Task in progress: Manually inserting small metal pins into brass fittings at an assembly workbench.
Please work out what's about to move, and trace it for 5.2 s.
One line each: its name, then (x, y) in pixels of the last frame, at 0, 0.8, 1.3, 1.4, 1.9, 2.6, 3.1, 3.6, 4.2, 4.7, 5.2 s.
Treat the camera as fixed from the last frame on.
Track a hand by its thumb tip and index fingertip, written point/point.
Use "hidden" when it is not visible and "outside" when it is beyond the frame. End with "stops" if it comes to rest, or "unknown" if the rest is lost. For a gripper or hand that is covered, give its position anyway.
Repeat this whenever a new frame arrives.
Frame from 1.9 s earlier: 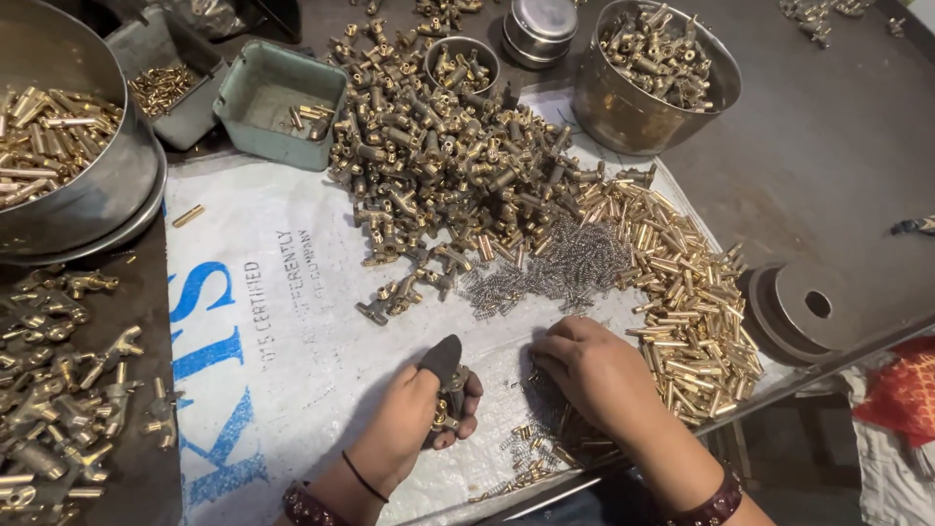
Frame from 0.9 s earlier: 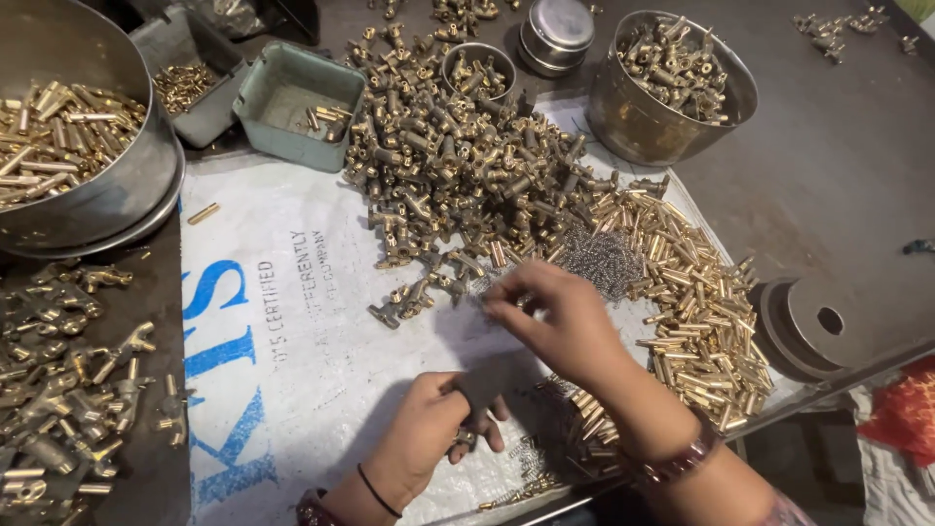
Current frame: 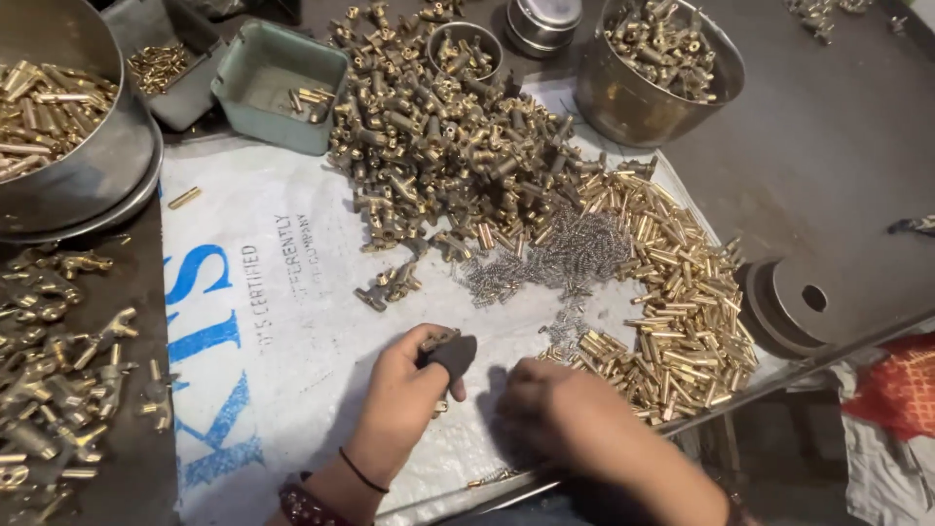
handful of brass fittings: (437, 359) (462, 385) (450, 361) (456, 369) (461, 371) (475, 393) (438, 392) (439, 393) (457, 417) (432, 358) (432, 359)
left hand: (463, 354)/(469, 350) (475, 407)/(495, 383) (484, 378)/(488, 366) (488, 383)/(495, 366) (476, 393)/(495, 364) (482, 417)/(506, 399) (453, 338)/(476, 367) (441, 335)/(466, 366) (467, 371)/(493, 377) (470, 364)/(462, 342) (438, 338)/(456, 314)
right hand: (509, 425)/(505, 409) (485, 380)/(492, 363) (615, 339)/(615, 320) (610, 341)/(607, 325) (514, 366)/(505, 353) (503, 381)/(496, 376) (518, 422)/(513, 402) (476, 380)/(476, 356) (488, 290)/(492, 284) (474, 291)/(480, 278) (598, 309)/(603, 296)

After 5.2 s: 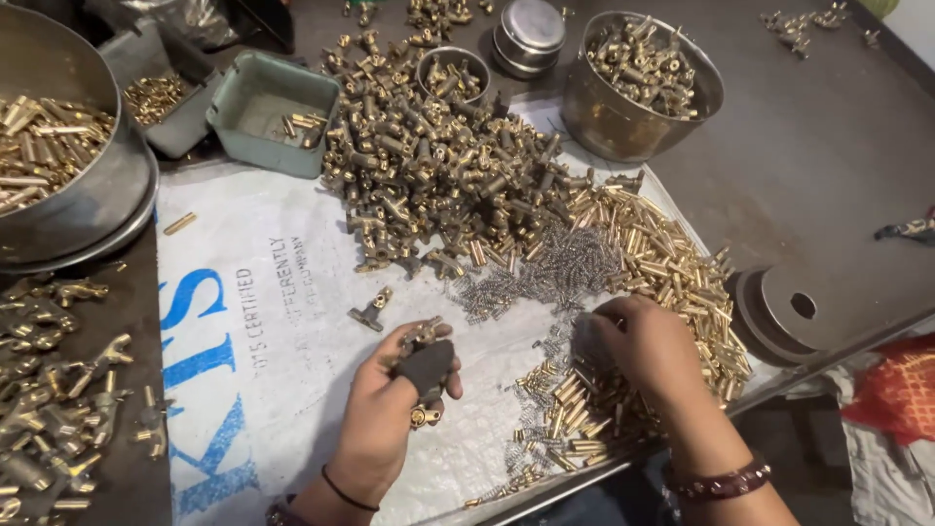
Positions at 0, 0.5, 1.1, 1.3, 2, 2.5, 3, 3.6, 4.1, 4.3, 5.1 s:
handful of brass fittings: (425, 377) (464, 386) (446, 378) (455, 390) (455, 395) (445, 435) (432, 409) (431, 419) (446, 420) (445, 423) hidden
left hand: (431, 356)/(448, 332) (476, 407)/(484, 375) (468, 389)/(478, 367) (484, 401)/(487, 390) (480, 407)/(476, 390) (474, 413)/(490, 408) (432, 353)/(457, 380) (430, 352)/(453, 374) (445, 375)/(461, 382) (452, 366)/(469, 382) (231, 296)/(218, 253)
right hand: (589, 322)/(594, 310) (538, 339)/(530, 319) (637, 310)/(636, 292) (626, 302)/(629, 287) (486, 372)/(471, 358) (484, 410)/(474, 385) (532, 392)/(521, 379) (467, 393)/(465, 372) (472, 397)/(472, 381) (477, 405)/(480, 386) (537, 378)/(538, 363)

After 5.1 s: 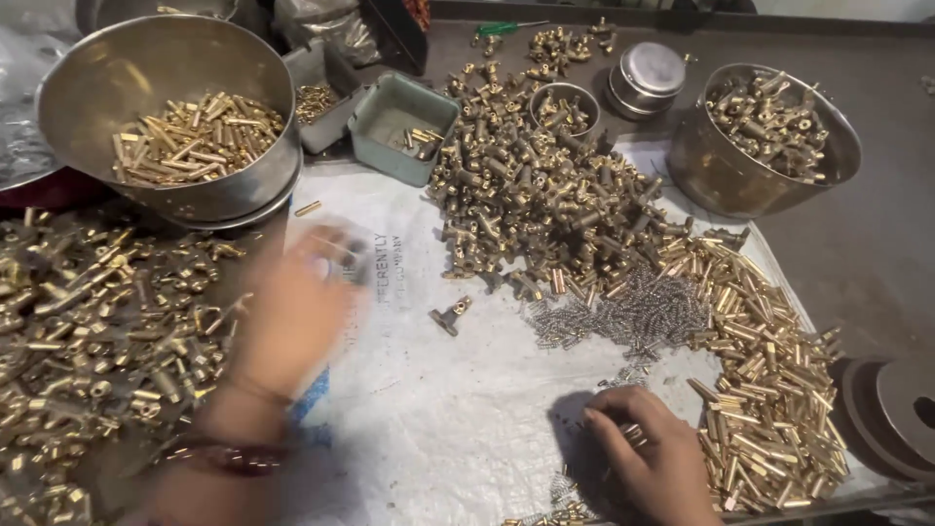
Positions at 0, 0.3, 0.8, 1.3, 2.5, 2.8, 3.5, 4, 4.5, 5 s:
T-shaped brass fitting: (450, 316) (453, 306) (541, 399) (508, 406) (519, 416) (520, 417) (516, 420) (513, 422) (504, 423) (496, 427)
left hand: (342, 283)/(339, 244) (447, 323)/(460, 301) (553, 415)/(541, 338) (505, 439)/(525, 413) (522, 444)/(546, 417) (516, 442)/(548, 432) (522, 448)/(539, 447) (523, 385)/(532, 430) (518, 380)/(528, 415) (498, 397)/(519, 408)
right hand: (598, 421)/(602, 407) (652, 424)/(661, 417) (582, 361)/(581, 349) (582, 394)/(589, 379) (603, 389)/(598, 381) (687, 394)/(695, 376) (559, 422)/(550, 380) (596, 424)/(589, 411) (552, 425)/(553, 409) (532, 421)/(540, 407)

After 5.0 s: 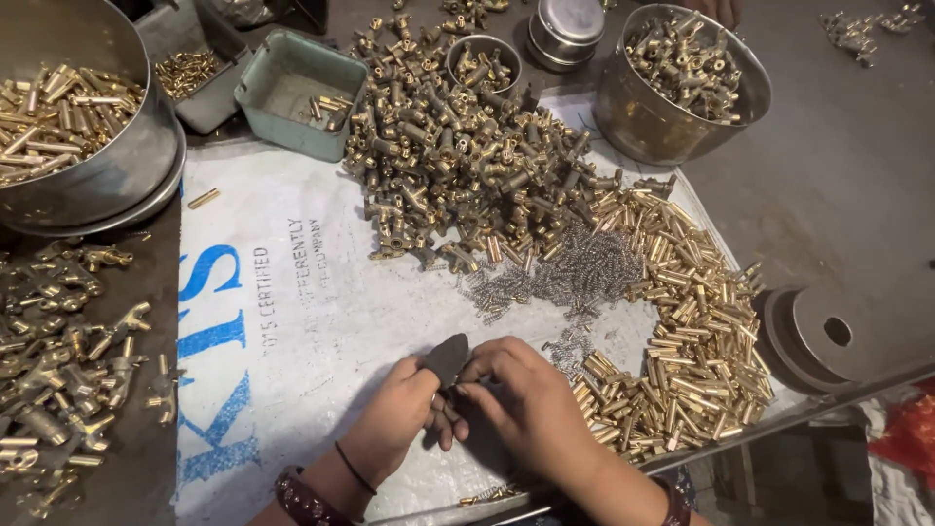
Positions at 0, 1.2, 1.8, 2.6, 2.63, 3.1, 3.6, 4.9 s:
T-shaped brass fitting: (443, 400) (422, 368) (444, 378) hidden hidden hidden hidden (447, 402)
T-shaped brass fitting: (457, 259) (475, 278) (451, 369) (452, 363) (450, 360) (457, 381) (456, 372) (456, 388)
left hand: (441, 370)/(463, 378) (431, 352)/(446, 320) (467, 387)/(475, 366) (460, 389)/(470, 360) (458, 389)/(469, 358) (471, 408)/(493, 375) (462, 400)/(491, 373) (462, 359)/(481, 393)
right hand: (473, 390)/(479, 376) (477, 297)/(487, 279) (452, 265)/(449, 253) (438, 272)/(447, 264) (440, 277)/(447, 265) (475, 385)/(481, 370) (611, 361)/(613, 343) (559, 391)/(547, 375)

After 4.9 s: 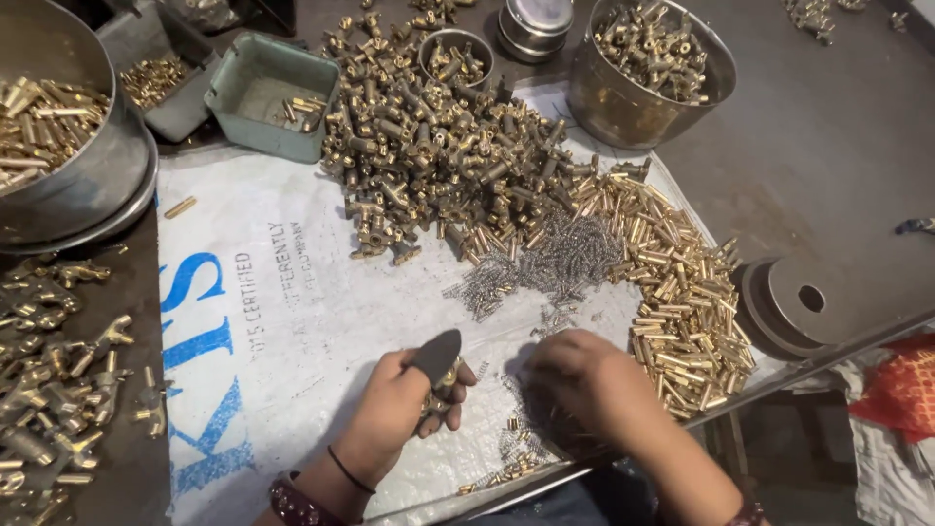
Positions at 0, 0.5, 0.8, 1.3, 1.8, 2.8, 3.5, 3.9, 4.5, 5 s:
T-shaped brass fitting: (438, 394) (436, 399) (438, 408) (429, 402) hidden hidden hidden hidden hidden (438, 435)
T-shaped brass fitting: (454, 237) (454, 237) (454, 237) (465, 229) (444, 341) (455, 356) (467, 384) (472, 388) (470, 392) (457, 386)
left hand: (450, 351)/(471, 383) (435, 332)/(465, 387) (441, 364)/(469, 381) (439, 348)/(447, 391) (452, 368)/(463, 346) (474, 377)/(475, 341) (485, 403)/(488, 399) (484, 410)/(492, 400) (470, 421)/(492, 399) (463, 383)/(475, 393)
right hand: (547, 376)/(535, 361) (496, 378)/(494, 363) (471, 383)/(473, 367) (460, 243)/(472, 216) (487, 359)/(481, 339) (596, 331)/(597, 313) (510, 377)/(507, 356) (499, 371)/(484, 362) (490, 383)/(492, 365) (478, 399)/(480, 377)

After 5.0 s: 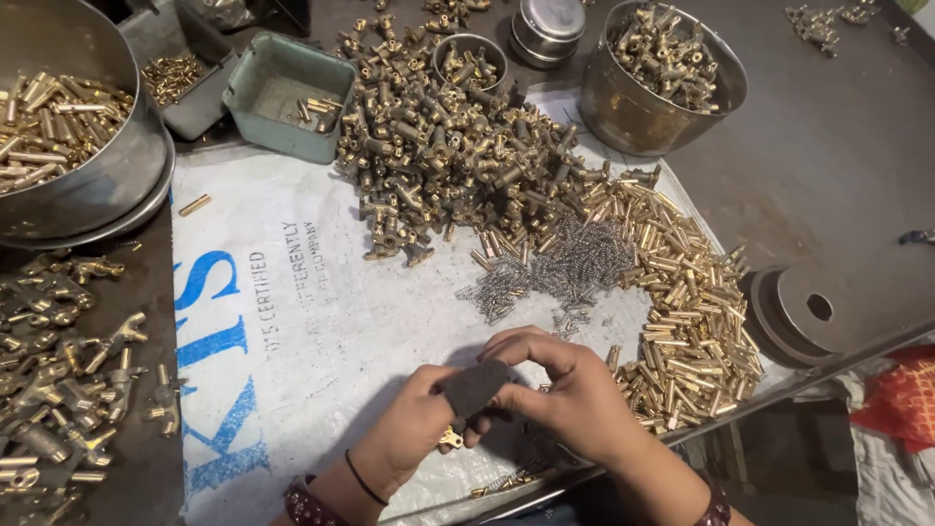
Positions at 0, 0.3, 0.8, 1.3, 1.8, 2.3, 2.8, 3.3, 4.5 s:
T-shaped brass fitting: (451, 434) (439, 417) (433, 413) (436, 425) (444, 425) (314, 280) (258, 207) hidden hidden
T-shaped brass fitting: (469, 386) (461, 382) (447, 376) (449, 391) (453, 401) (312, 249) (299, 99) stops
left hand: (477, 383)/(488, 393) (470, 357)/(484, 393) (440, 327)/(469, 375) (447, 340)/(468, 381) (455, 365)/(473, 384) (309, 209)/(338, 226) (261, 145)/(277, 154) unknown
right hand: (494, 398)/(495, 377) (612, 301)/(605, 284) (549, 370)/(546, 352) (474, 388)/(476, 367) (480, 395)/(486, 379) (546, 352)/(549, 341) (547, 351)/(551, 341) (537, 350)/(539, 341) (529, 297)/(528, 285)

